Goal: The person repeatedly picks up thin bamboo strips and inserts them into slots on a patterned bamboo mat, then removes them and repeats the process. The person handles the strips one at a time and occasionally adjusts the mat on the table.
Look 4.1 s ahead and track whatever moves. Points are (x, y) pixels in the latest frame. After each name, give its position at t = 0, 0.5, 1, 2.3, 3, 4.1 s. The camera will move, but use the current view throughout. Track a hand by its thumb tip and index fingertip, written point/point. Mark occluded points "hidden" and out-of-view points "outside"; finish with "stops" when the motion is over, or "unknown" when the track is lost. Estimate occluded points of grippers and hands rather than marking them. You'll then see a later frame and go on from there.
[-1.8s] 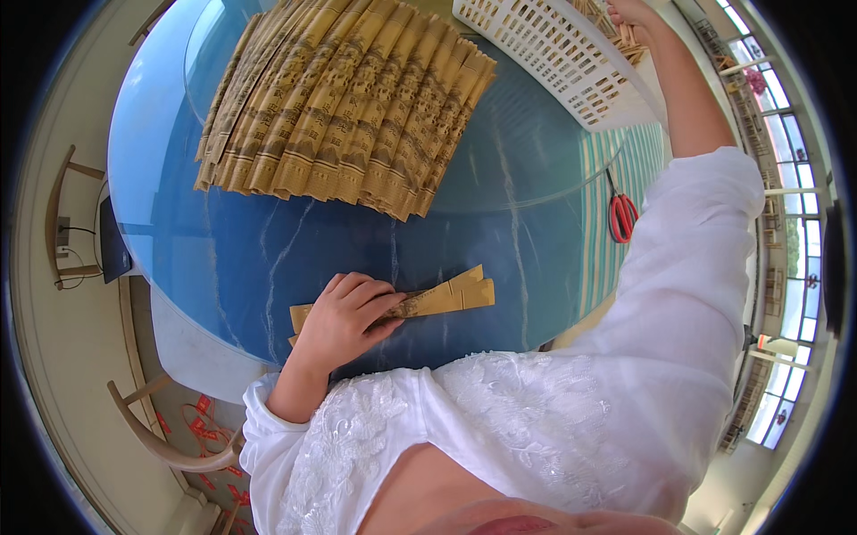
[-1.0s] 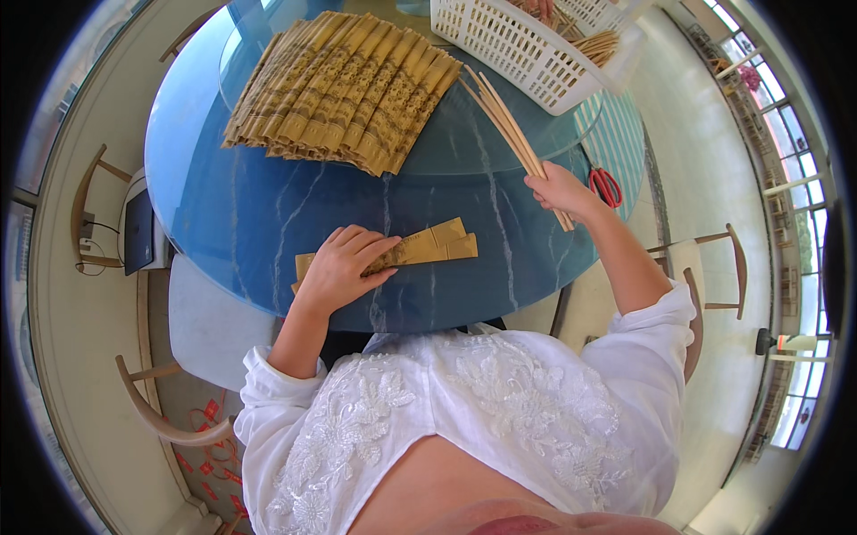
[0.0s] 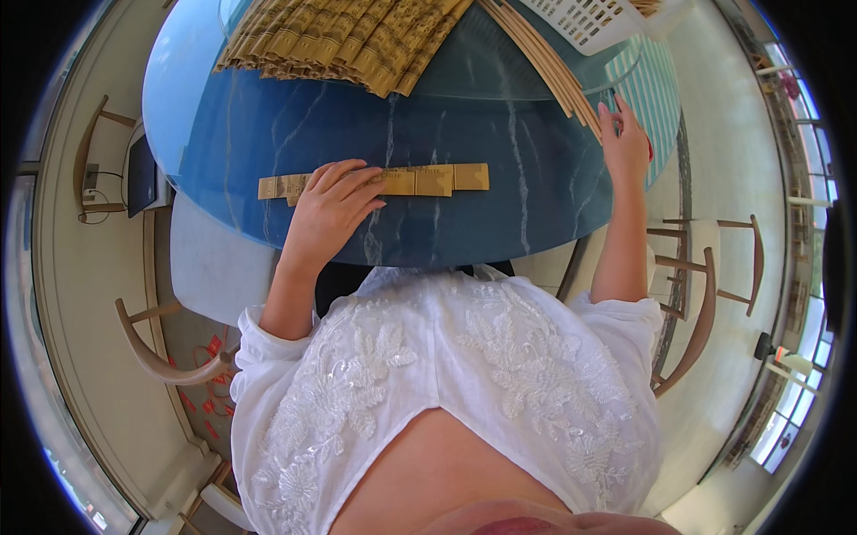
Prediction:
patterned paper sleeve: (359, 183) (359, 182) (361, 182) (363, 194) (384, 178) (371, 178)
thin bamboo strip: hidden (557, 67) (586, 70) (536, 186) (518, 177) (491, 188)
left hand: (378, 205)/(381, 182) (429, 202)/(438, 180) (435, 194)/(436, 180) (438, 189)/(435, 181) (441, 245)/(438, 243) (388, 186)/(413, 207)
right hand: (603, 107)/(617, 98) (601, 122)/(600, 119) (649, 134)/(645, 126) (644, 182)/(627, 179) (556, 180)/(539, 173) (500, 190)/(481, 185)

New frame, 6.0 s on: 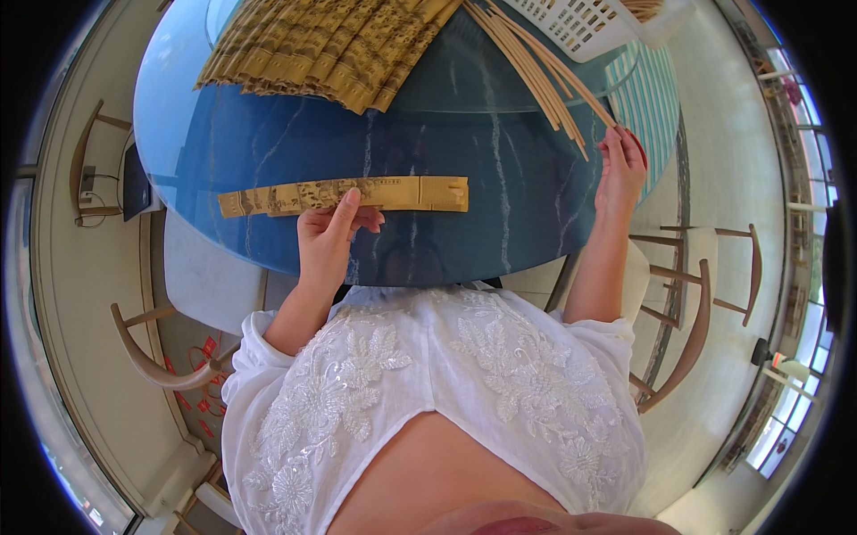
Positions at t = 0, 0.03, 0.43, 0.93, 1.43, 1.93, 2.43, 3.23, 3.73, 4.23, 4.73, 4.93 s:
patterned paper sleeve: (343, 195) (342, 196) (341, 194) (334, 195) (341, 197) (331, 200) (335, 211) (396, 201) (363, 78) (254, 8) (251, 7) hidden
thin bamboo strip: (560, 64) (558, 64) (605, 87) (568, 192) (502, 186) (468, 197) (459, 214) hidden hidden hidden hidden hidden
left hand: (349, 193)/(366, 197) (349, 193)/(366, 197) (345, 192)/(362, 193) (334, 195)/(354, 195) (332, 199)/(354, 200) (325, 203)/(346, 205) (346, 213)/(365, 212) (264, 211)/(285, 190) (255, 187)/(270, 181) (214, 77)/(223, 76) (218, 79)/(209, 75) (330, 170)/(326, 150)
right hand: (612, 131)/(613, 123) (611, 132)/(614, 124) (668, 158)/(662, 147) (688, 216)/(678, 205) (560, 189)/(553, 179) (511, 192)/(476, 185) (461, 208)/(440, 197) (531, 190)/(515, 181) (550, 135)/(527, 124) (503, 153)/(491, 148) (496, 156)/(489, 152) (485, 164)/(482, 155)

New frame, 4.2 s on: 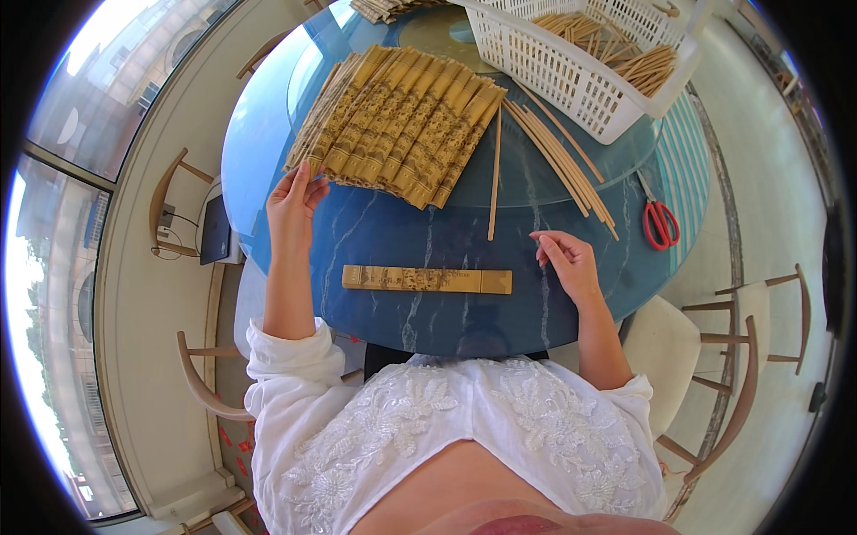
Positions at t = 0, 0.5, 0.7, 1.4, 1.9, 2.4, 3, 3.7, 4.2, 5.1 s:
patterned paper sleeve: (427, 278) (427, 278) (427, 278) (420, 279) (410, 283) (411, 282) (410, 281) (420, 274) (403, 274) (383, 271)
thin bamboo strip: (495, 174) (495, 174) (495, 174) (495, 172) (577, 255) (581, 282) (575, 281) (551, 273) (534, 275) (487, 294)
left hand: (302, 165)/(309, 164) (306, 167)/(298, 161) (397, 254)/(394, 237) (425, 292)/(425, 274) (471, 296)/(476, 281) (482, 287)/(483, 279) (482, 284)/(481, 278) (464, 309)/(461, 306) (427, 282)/(442, 295) (408, 287)/(421, 288)
right hand: (542, 240)/(532, 236) (537, 242)/(531, 239) (528, 250)/(525, 242) (504, 224)/(494, 213) (666, 287)/(652, 278) (672, 279)/(657, 274) (662, 272)/(647, 272) (615, 272)/(600, 270) (591, 275)/(576, 272) (514, 298)/(498, 289)

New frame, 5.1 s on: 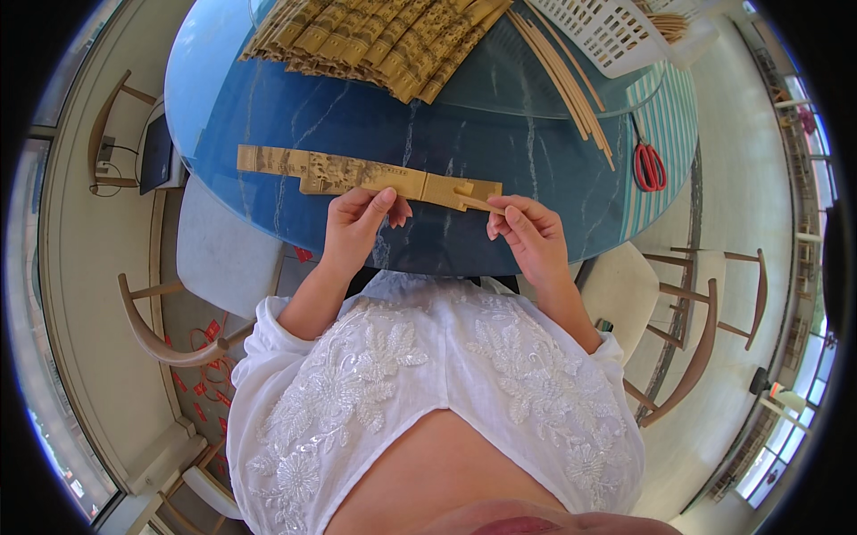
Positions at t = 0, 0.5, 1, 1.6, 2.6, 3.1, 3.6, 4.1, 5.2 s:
patterned paper sleeve: (356, 171) (355, 170) (366, 173) (359, 179) (354, 168) (354, 169) (370, 175) (375, 175) (422, 191)
thin bamboo strip: (482, 205) (472, 213) (471, 228) hidden hidden hidden hidden hidden hidden
thin bamboo strip: hidden hidden hidden hidden (598, 142) (561, 186) (505, 179) (493, 189) hidden
left hand: (386, 191)/(400, 193) (360, 178)/(375, 177) (382, 186)/(396, 184) (371, 182)/(384, 178) (359, 172)/(377, 168) (360, 173)/(377, 168) (382, 178)/(401, 174) (381, 179)/(400, 176) (355, 181)/(372, 167)
right hand: (512, 213)/(493, 201) (499, 226)/(485, 215) (471, 233)/(455, 207) (566, 158)/(575, 142) (688, 215)/(681, 203) (673, 214)/(662, 206) (540, 186)/(528, 174) (522, 193)/(493, 177) (551, 190)/(532, 185)

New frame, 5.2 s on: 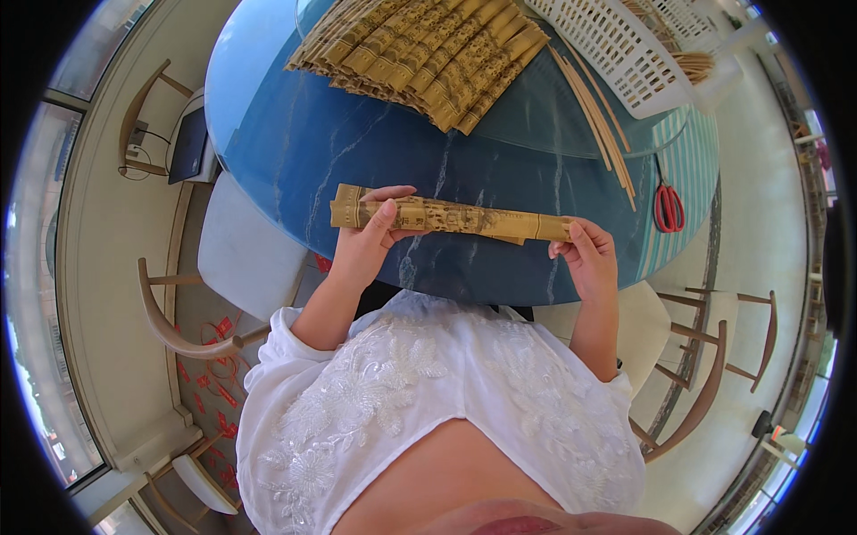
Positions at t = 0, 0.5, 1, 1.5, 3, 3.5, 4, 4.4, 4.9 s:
patterned paper sleeve: (453, 218) (495, 240) (412, 35) (369, 3) hidden hidden hidden hidden hidden
thin bamboo strip: hidden hidden hidden hidden hidden (623, 137) (614, 231) (612, 239) (609, 254)
left hand: (391, 202)/(407, 190) (390, 260)/(399, 257) (333, 122)/(342, 122) (325, 34)/(319, 39) (430, 226)/(435, 202) (427, 224)/(430, 199) (498, 234)/(509, 215) (499, 233)/(506, 219) (500, 232)/(504, 219)
right hand: (574, 227)/(556, 221) (601, 212)/(583, 209) (595, 208)/(575, 200) (592, 208)/(575, 203) (603, 165)/(608, 151) (667, 208)/(668, 198) (707, 270)/(693, 263) (703, 264)/(689, 259) (701, 261)/(686, 254)

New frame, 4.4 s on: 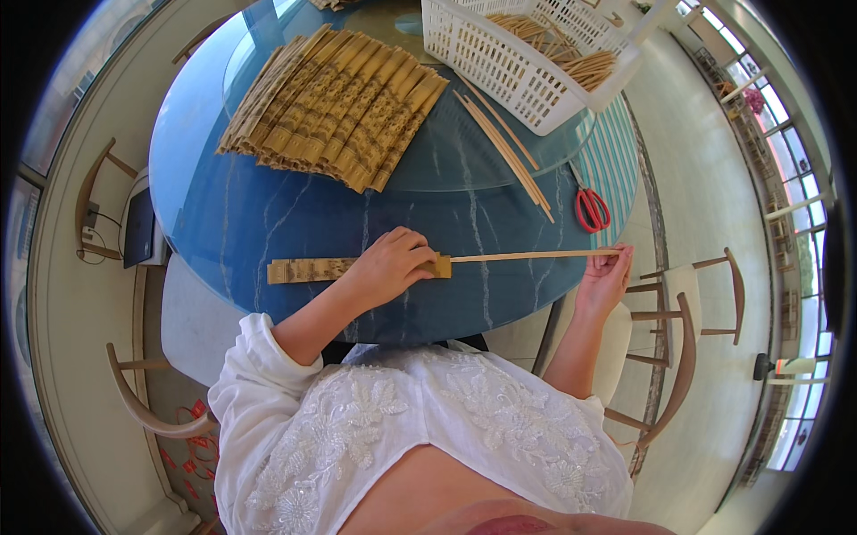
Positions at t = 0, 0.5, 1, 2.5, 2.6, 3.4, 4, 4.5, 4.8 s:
thin bamboo strip: (538, 254) (539, 269) (534, 261) (525, 257) (525, 257) (524, 259) (523, 260) (510, 257) (486, 253)
left hand: (428, 275)/(431, 260) (429, 273)/(430, 261) (427, 274)/(430, 258) (426, 267)/(427, 261) (426, 267)/(427, 261) (426, 269)/(427, 262) (423, 267)/(424, 262) (420, 262)/(422, 255) (417, 257)/(420, 248)
right hand: (634, 249)/(618, 250) (631, 248)/(614, 246) (627, 243)/(610, 241) (618, 241)/(598, 239) (618, 241)/(597, 239) (616, 241)/(597, 239) (615, 244)/(596, 240) (602, 243)/(583, 241) (566, 241)/(545, 241)

